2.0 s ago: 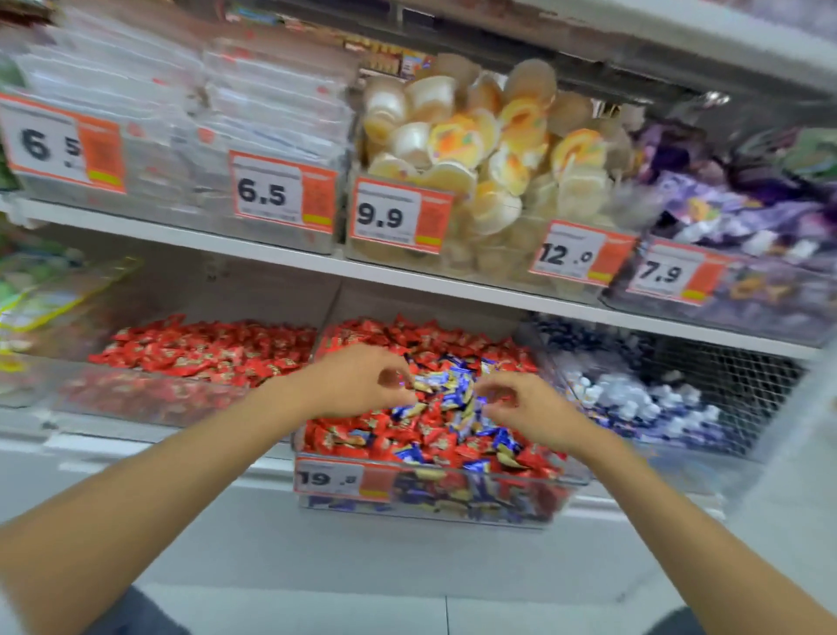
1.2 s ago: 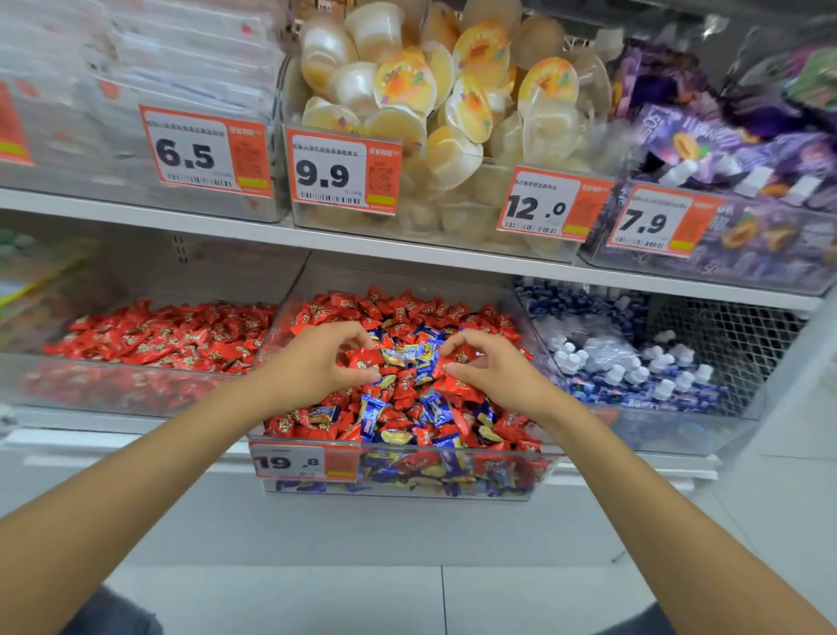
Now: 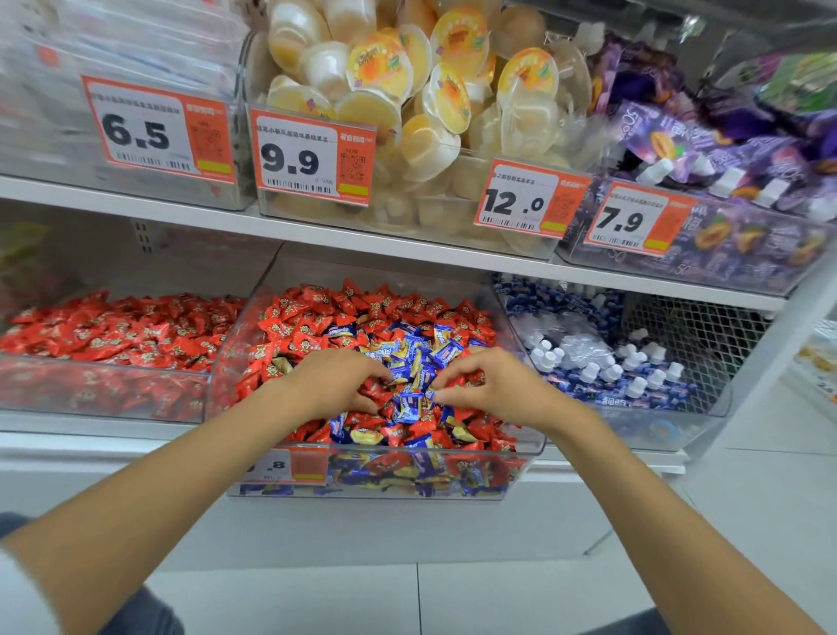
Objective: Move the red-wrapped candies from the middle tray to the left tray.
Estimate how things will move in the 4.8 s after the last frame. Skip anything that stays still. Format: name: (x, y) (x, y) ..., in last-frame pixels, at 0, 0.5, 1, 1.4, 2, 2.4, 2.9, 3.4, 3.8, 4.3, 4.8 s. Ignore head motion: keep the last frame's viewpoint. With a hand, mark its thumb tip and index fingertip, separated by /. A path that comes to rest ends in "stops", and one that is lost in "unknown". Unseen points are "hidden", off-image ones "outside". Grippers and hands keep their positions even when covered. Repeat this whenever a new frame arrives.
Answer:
bunch of red-wrapped candies: (371, 388) (350, 355) (353, 394) (329, 338) (74, 284) hidden hidden hidden hidden hidden hidden
bunch of red-wrapped candies: (460, 381) (449, 382) (459, 369) (454, 355) (175, 275) hidden hidden hidden hidden hidden hidden
bunch of red-wrapped candies: hidden hidden hidden hidden hidden hidden hidden (321, 335) (331, 333) (335, 365) (319, 350)
bunch of red-wrapped candies: hidden hidden hidden hidden hidden hidden hidden hidden hidden (451, 399) (461, 360)
left hand: (381, 409)/(393, 374) (373, 372)/(367, 367) (371, 420)/(362, 414) (358, 343)/(361, 344) (82, 271)/(82, 271) (151, 311)/(156, 283) (349, 359)/(339, 307) (343, 353)/(325, 334) (356, 334)/(330, 351) (374, 380)/(354, 380) (348, 358)/(355, 359)
right hand: (433, 396)/(430, 393) (428, 395)/(430, 392) (443, 372)/(452, 369) (430, 359)/(438, 360) (171, 275)/(180, 273) (265, 295)/(260, 291) (432, 336)/(418, 328) (359, 334)/(374, 326) (429, 335)/(405, 317) (426, 428)/(420, 394) (442, 366)/(435, 366)

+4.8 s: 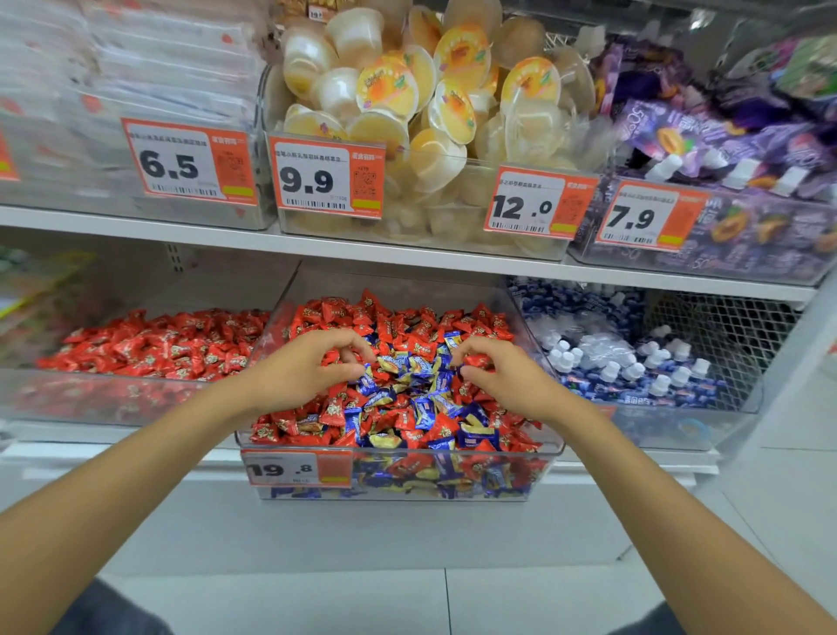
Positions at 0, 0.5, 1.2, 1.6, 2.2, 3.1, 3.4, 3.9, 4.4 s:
bunch of red-wrapped candies: (340, 357) (329, 392) (340, 376) (210, 308) hidden hidden hidden hidden hidden
bunch of red-wrapped candies: (477, 363) (465, 365) (447, 368) (343, 316) hidden hidden hidden hidden hidden
left hand: (367, 365)/(374, 365) (356, 419)/(353, 404) (369, 396)/(349, 394) (237, 320)/(232, 319) (235, 309)/(241, 272) (419, 396)/(424, 360) (364, 366)/(366, 341) (366, 364)/(381, 328) (381, 408)/(391, 384)
right hand: (459, 369)/(452, 369) (399, 424)/(404, 404) (421, 383)/(427, 380) (319, 339)/(313, 321) (358, 330)/(346, 315) (496, 378)/(493, 352) (439, 350)/(429, 329) (417, 361)/(413, 343) (408, 420)/(398, 390)

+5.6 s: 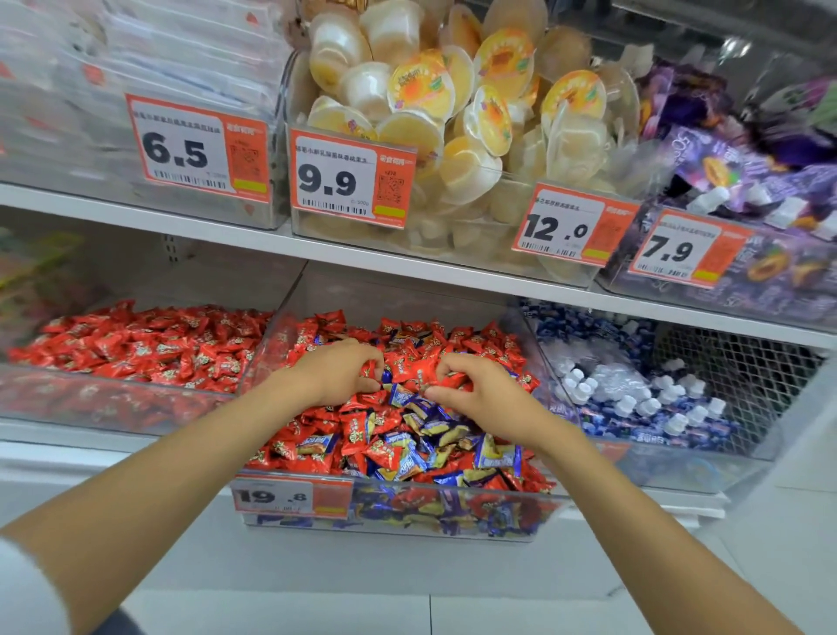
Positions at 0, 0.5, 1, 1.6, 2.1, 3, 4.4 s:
bunch of red-wrapped candies: (370, 369) (320, 333) (117, 273) hidden hidden hidden hidden
bunch of red-wrapped candies: (451, 381) (416, 360) (233, 295) hidden hidden hidden hidden
bunch of red-wrapped candies: hidden hidden hidden hidden hidden (349, 413) (355, 372)
bunch of red-wrapped candies: hidden hidden hidden hidden hidden (478, 359) (479, 392)
left hand: (381, 384)/(377, 378) (346, 343)/(344, 339) (140, 276)/(135, 267) (263, 316)/(268, 278) (372, 401)/(365, 383) (365, 450)/(389, 411) (375, 388)/(371, 380)
right hand: (422, 391)/(442, 395) (400, 373)/(420, 380) (217, 310)/(243, 315) (368, 338)/(363, 325) (407, 347)/(402, 325) (457, 366)/(445, 334) (449, 409)/(453, 397)

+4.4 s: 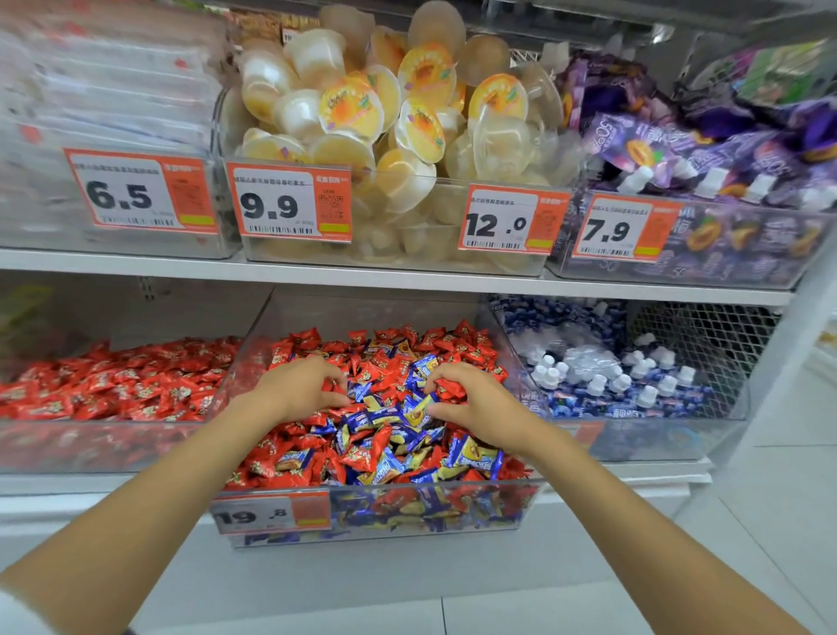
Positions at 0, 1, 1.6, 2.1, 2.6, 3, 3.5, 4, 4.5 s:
bunch of red-wrapped candies: (331, 385) (77, 344) hidden hidden hidden hidden hidden hidden hidden
bunch of red-wrapped candies: (449, 389) (207, 335) hidden hidden hidden hidden hidden hidden hidden
bunch of red-wrapped candies: hidden hidden hidden hidden (401, 363) (441, 355) (454, 363) (416, 389) (393, 405)
left hand: (352, 399)/(348, 391) (108, 344)/(83, 347) (259, 353)/(262, 322) (364, 397)/(354, 375) (339, 391)/(341, 369) (345, 396)/(345, 372) (331, 425)/(340, 384) (344, 411)/(350, 380) (336, 401)/(322, 395)
right hand: (421, 410)/(424, 397) (187, 357)/(183, 340) (337, 363)/(340, 357) (417, 345)/(393, 330) (379, 382)/(387, 375) (413, 359)/(416, 366) (426, 362)/(414, 365) (380, 401)/(387, 409) (369, 425)/(376, 415)

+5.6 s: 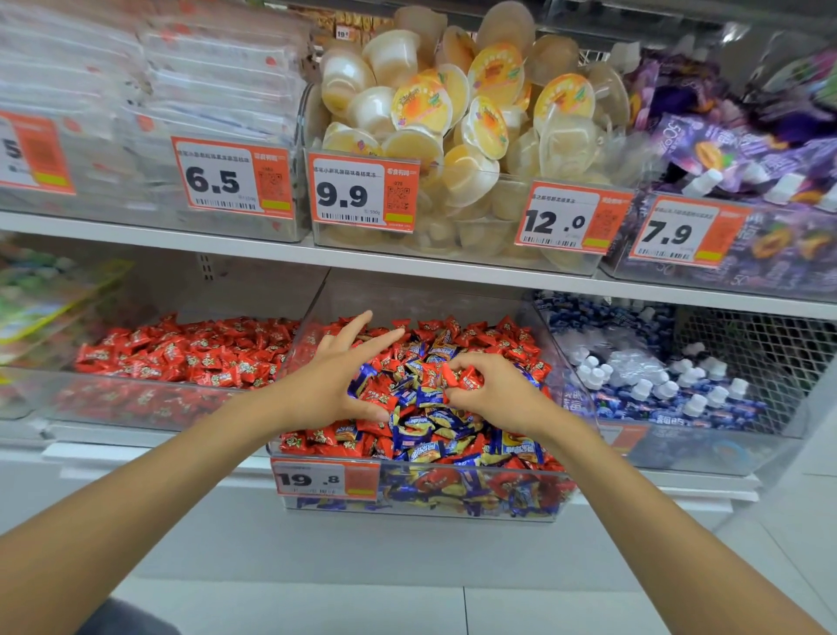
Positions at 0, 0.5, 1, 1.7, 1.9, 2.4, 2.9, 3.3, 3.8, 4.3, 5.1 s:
bunch of red-wrapped candies: (463, 378) (463, 379) (454, 381) (485, 337) (448, 336) (460, 330) (248, 302) hidden hidden hidden hidden
bunch of red-wrapped candies: hidden (378, 394) (375, 381) (375, 340) (393, 354) (367, 335) (151, 301) hidden hidden hidden hidden
left hand: (390, 420)/(408, 328) (400, 413)/(401, 396) (406, 406)/(393, 401) (394, 353)/(400, 345) (410, 373)/(405, 354) (395, 343)/(386, 347) (179, 299)/(172, 301) (238, 331)/(233, 302) (349, 353)/(334, 295) (339, 360)/(309, 306) (401, 395)/(393, 352)
right hand: (441, 389)/(439, 378) (435, 390)/(448, 380) (427, 392)/(445, 397) (463, 346)/(455, 340) (424, 350)/(427, 341) (433, 335)/(440, 328) (221, 318)/(235, 306) (321, 325)/(321, 304) (485, 353)/(505, 315) (423, 357)/(440, 334) (423, 361)/(420, 329)

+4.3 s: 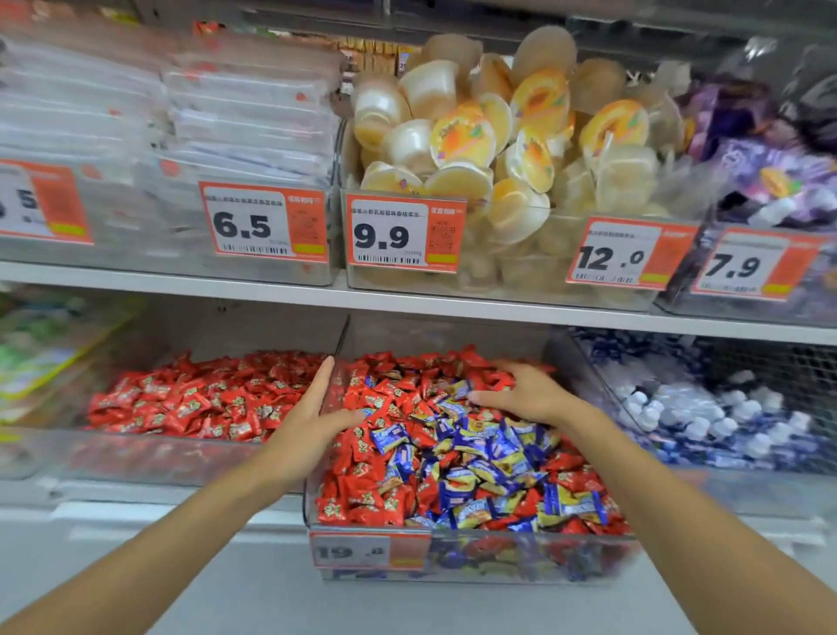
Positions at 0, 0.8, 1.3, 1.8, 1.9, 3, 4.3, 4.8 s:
bunch of red-wrapped candies: hidden hidden hidden hidden hidden (424, 422) (416, 418) (412, 406)
bunch of red-wrapped candies: hidden hidden hidden hidden hidden (541, 409) (529, 387) (508, 394)
left hand: (377, 411)/(339, 349) (441, 444)/(428, 394) (438, 407)/(440, 361) (442, 393)/(441, 403) (432, 392)/(448, 398) (451, 465)/(425, 436) (441, 455)/(435, 434) (440, 425)/(441, 412)
right hand: (461, 398)/(474, 370) (465, 407)/(457, 369) (510, 392)/(491, 379) (498, 450)/(500, 445) (496, 442)/(512, 443) (520, 416)/(511, 417) (505, 391)/(516, 386) (495, 403)/(497, 394)

